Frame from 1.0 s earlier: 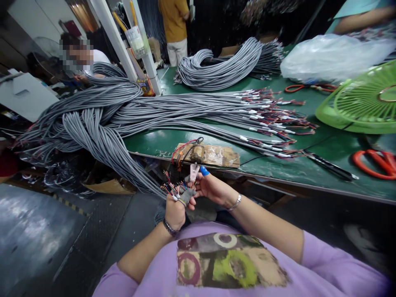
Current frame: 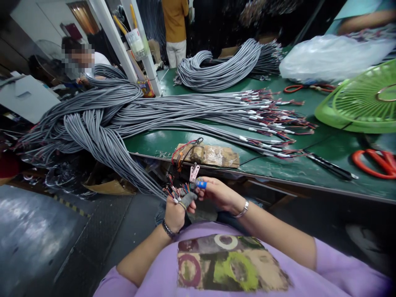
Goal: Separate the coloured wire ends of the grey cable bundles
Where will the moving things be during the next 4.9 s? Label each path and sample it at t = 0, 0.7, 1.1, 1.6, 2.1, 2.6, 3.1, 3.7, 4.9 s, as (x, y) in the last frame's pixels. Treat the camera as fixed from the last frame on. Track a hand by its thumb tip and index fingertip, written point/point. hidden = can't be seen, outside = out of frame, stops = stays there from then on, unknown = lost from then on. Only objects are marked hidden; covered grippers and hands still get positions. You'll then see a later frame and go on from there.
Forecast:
left hand: (193, 193)/(194, 200) (196, 189)/(196, 195) (196, 191)/(196, 199) (195, 189)/(197, 196) (197, 188)/(196, 194) (193, 192)/(194, 198) (191, 187)/(191, 192) (190, 189)/(191, 196) (192, 188)/(192, 193)
right hand: (197, 183)/(198, 187) (195, 165)/(192, 171) (200, 164)/(192, 175) (199, 166)/(193, 174) (197, 164)/(191, 171) (200, 164)/(192, 172) (195, 165)/(191, 170) (199, 168)/(192, 178) (197, 166)/(193, 176)

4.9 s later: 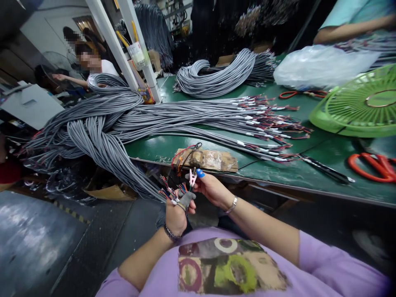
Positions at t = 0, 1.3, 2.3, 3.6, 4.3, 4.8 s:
grey cable bundle with coloured wire ends: (175, 197) (173, 205) (178, 222) (170, 206) (180, 205) (179, 203)
left hand: (191, 192)/(192, 197) (187, 199)/(192, 197) (201, 231)/(198, 229) (195, 207)/(202, 202) (198, 206)/(196, 213) (194, 202)/(194, 212)
right hand: (196, 170)/(192, 181) (208, 188)/(204, 193) (208, 223)/(207, 226) (209, 202)/(208, 206) (192, 204)/(199, 204) (190, 199)/(197, 202)

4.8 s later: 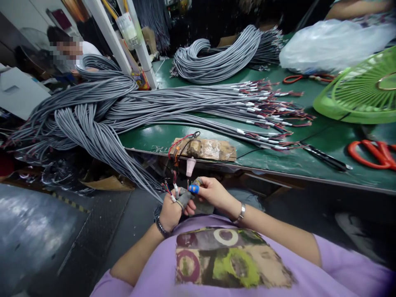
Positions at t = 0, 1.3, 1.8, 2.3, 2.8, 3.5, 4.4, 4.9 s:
left hand: (191, 191)/(191, 201) (199, 199)/(195, 205) (199, 200)/(196, 206) (189, 191)/(189, 196) (194, 195)/(192, 205) (191, 195)/(190, 204) (186, 191)/(187, 197) (188, 193)/(188, 201)
right hand: (187, 189)/(195, 191) (187, 191)/(196, 192) (189, 195)/(193, 196) (204, 172)/(204, 181) (188, 188)/(193, 191) (188, 192)/(192, 194) (186, 188)/(190, 191) (185, 189)/(188, 191)

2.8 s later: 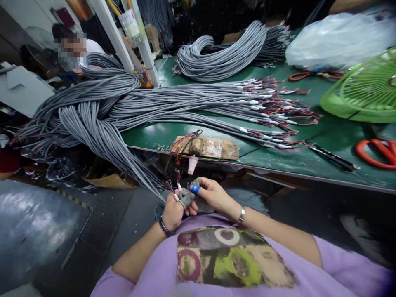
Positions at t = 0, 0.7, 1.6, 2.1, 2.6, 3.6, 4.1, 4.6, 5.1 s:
grey cable bundle with coloured wire ends: (178, 192) (176, 193) (173, 192) (174, 193) (172, 187) (138, 195) (135, 193) (131, 195) (130, 196)
left hand: (195, 193)/(193, 203) (193, 193)/(191, 202) (188, 189)/(188, 195) (190, 191)/(189, 199) (188, 188)/(189, 194) (151, 194)/(153, 200) (149, 192)/(151, 197) (146, 193)/(148, 199) (145, 193)/(148, 198)
right hand: (189, 186)/(195, 189) (189, 189)/(193, 191) (187, 186)/(191, 189) (186, 187)/(190, 189) (201, 163)/(197, 174) unknown

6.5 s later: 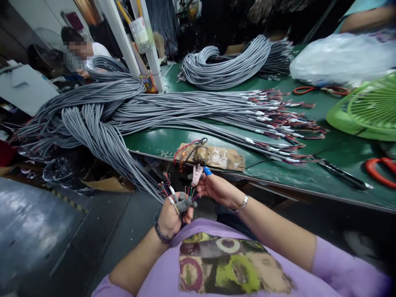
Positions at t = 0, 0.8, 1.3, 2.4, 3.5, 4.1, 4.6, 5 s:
grey cable bundle with coloured wire ends: (173, 195) (179, 186) (181, 185) (178, 191) (178, 195) (180, 191) (179, 197) (184, 201)
left hand: (190, 200)/(191, 206) (196, 192)/(198, 199) (197, 191)/(198, 199) (196, 197)/(196, 203) (196, 195)/(196, 203) (197, 190)/(196, 198) (195, 195)/(195, 203) (201, 201)/(197, 208)
right hand: (202, 169)/(194, 182) (200, 169)/(196, 178) (202, 167)/(198, 178) (199, 168)/(194, 175) (198, 169)/(193, 174) (199, 166)/(193, 172) (200, 184)/(196, 192) (196, 199)/(201, 199)

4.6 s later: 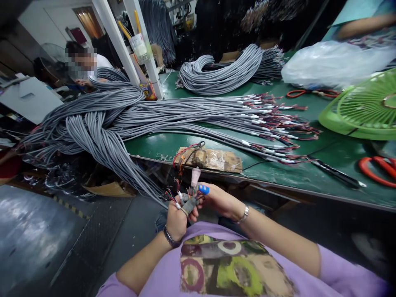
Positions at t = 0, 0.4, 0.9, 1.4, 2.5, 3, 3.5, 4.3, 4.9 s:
grey cable bundle with coloured wire ends: (179, 200) (184, 204) (187, 205) (182, 202) (184, 193) (178, 199) (180, 194) stops
left hand: (194, 197)/(195, 205) (200, 203)/(197, 210) (202, 206)/(199, 212) (195, 200)/(197, 213) (197, 193)/(198, 201) (196, 202)/(193, 205) (197, 188)/(198, 188) (194, 192)/(194, 199) (194, 193)/(195, 201)
right hand: (199, 187)/(195, 195) (195, 201)/(200, 201) (192, 201)/(197, 203) (193, 198)/(199, 200) (197, 170)/(193, 178) (206, 165)/(193, 179) (211, 172)/(204, 184) (201, 168)/(195, 180) (199, 164)/(192, 176)

